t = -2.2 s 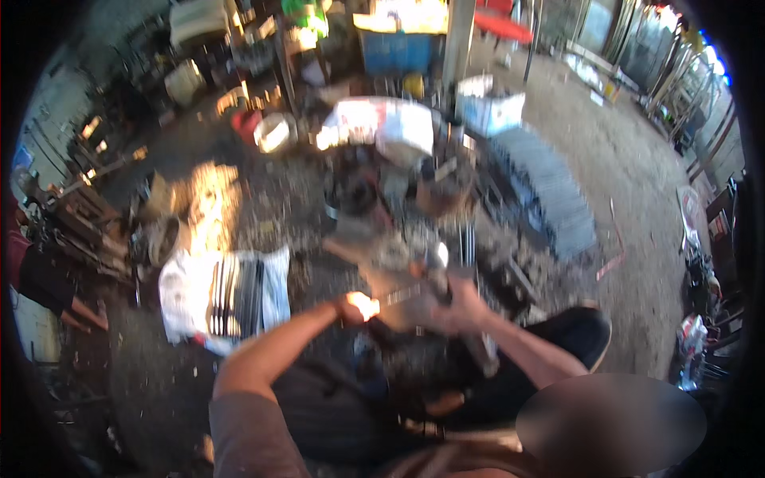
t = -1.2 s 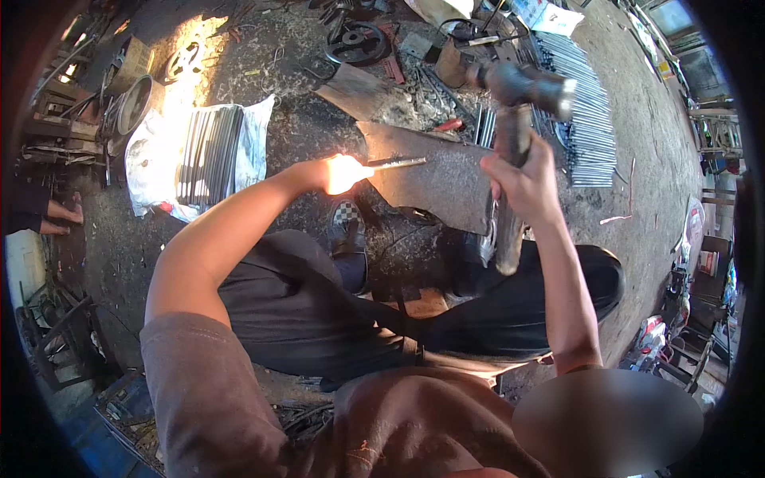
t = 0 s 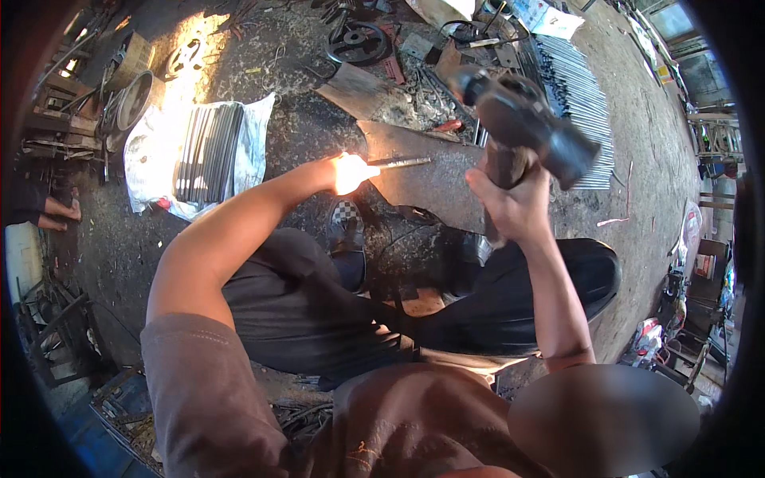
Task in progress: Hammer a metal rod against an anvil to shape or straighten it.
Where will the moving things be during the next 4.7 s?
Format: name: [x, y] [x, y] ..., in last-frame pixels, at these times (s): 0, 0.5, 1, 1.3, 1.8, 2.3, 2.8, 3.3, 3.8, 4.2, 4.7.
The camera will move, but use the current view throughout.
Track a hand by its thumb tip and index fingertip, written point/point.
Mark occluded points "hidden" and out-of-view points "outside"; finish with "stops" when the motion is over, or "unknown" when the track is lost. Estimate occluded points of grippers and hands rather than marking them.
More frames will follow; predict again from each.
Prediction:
ball-peen hammer with wooden handle: [512, 155] [471, 178] [486, 181] [471, 181] [459, 196] [460, 201] [460, 203] [473, 207] [471, 209] [471, 216] [503, 157]
dark metal rod: [363, 168] [362, 167] [369, 165] [357, 166] [362, 167] [362, 171] [359, 172] [358, 169] [355, 174] [360, 176] [352, 180]
left hand: [359, 178]/[372, 171] [366, 174]/[371, 172] [370, 171]/[370, 172] [370, 172]/[373, 176] [372, 171]/[372, 173] [360, 178]/[371, 176] [358, 182]/[368, 180] [371, 175]/[356, 166] [357, 182]/[356, 173] stops
right hand: [469, 181]/[477, 165] [459, 191]/[466, 173] [462, 186]/[472, 177] [459, 191]/[468, 184] [453, 211]/[472, 191] [449, 212]/[467, 190] [451, 207]/[450, 216] [456, 219]/[459, 214] [456, 223]/[467, 216] [455, 217]/[462, 212] [468, 184]/[490, 165]

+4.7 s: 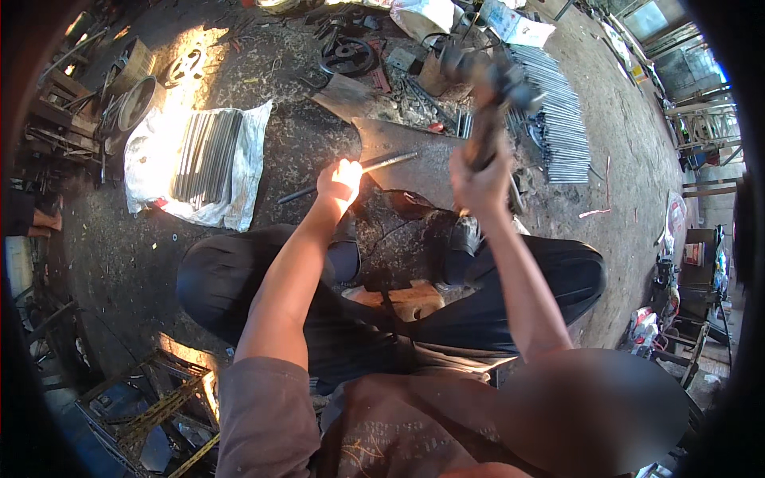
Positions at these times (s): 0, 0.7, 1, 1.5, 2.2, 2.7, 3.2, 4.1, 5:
ball-peen hammer with wooden handle: [483, 134] [485, 160] [498, 107] [472, 159] [497, 130] [466, 154] [470, 142] [473, 91] [462, 125]
dark metal rod: [348, 174] [355, 175] [359, 179] [366, 179] [368, 184] [374, 190] [372, 190] [366, 193] [361, 201]
left hand: [353, 178]/[353, 173] [356, 178]/[356, 173] [360, 188]/[358, 184] [356, 192]/[355, 188] [356, 201]/[354, 203] [388, 203]/[376, 204] [386, 180]/[374, 198] [376, 176]/[368, 201] [389, 189]/[379, 208]
right hand: [455, 158]/[472, 142] [464, 152]/[473, 143] [476, 140]/[483, 127] [456, 189]/[464, 174] [474, 162]/[481, 151] [457, 183]/[464, 176] [461, 167]/[469, 161] [464, 129]/[468, 112] [470, 166]/[474, 155]

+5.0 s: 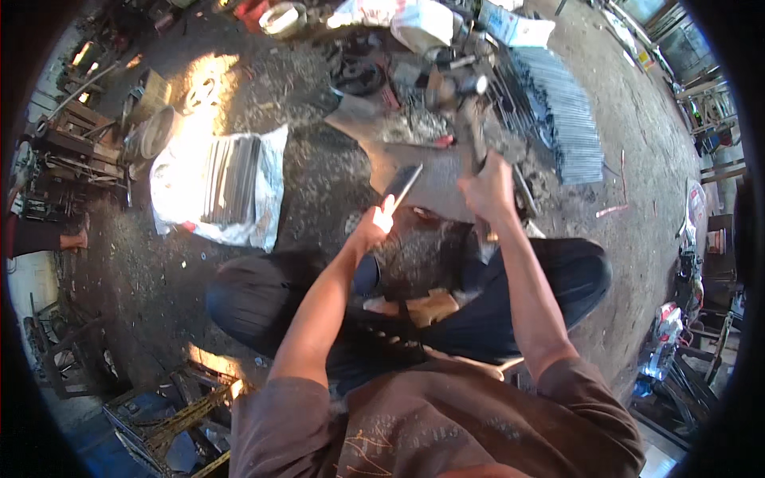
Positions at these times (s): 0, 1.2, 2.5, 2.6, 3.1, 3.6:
ball-peen hammer with wooden handle: [475, 141] [471, 199] stops
dark metal rod: [387, 213] [335, 134] [235, 141] [219, 169] hidden hidden
left hand: [413, 202]/[404, 220] [278, 109]/[323, 121] [239, 129]/[239, 130] [224, 139]/[220, 137] [372, 91]/[372, 88] [535, 129]/[532, 130]
right hand: [485, 179]/[489, 168] [460, 207]/[477, 212] [317, 138]/[298, 154] [322, 131]/[304, 148] [449, 120]/[425, 127] [605, 135]/[589, 136]

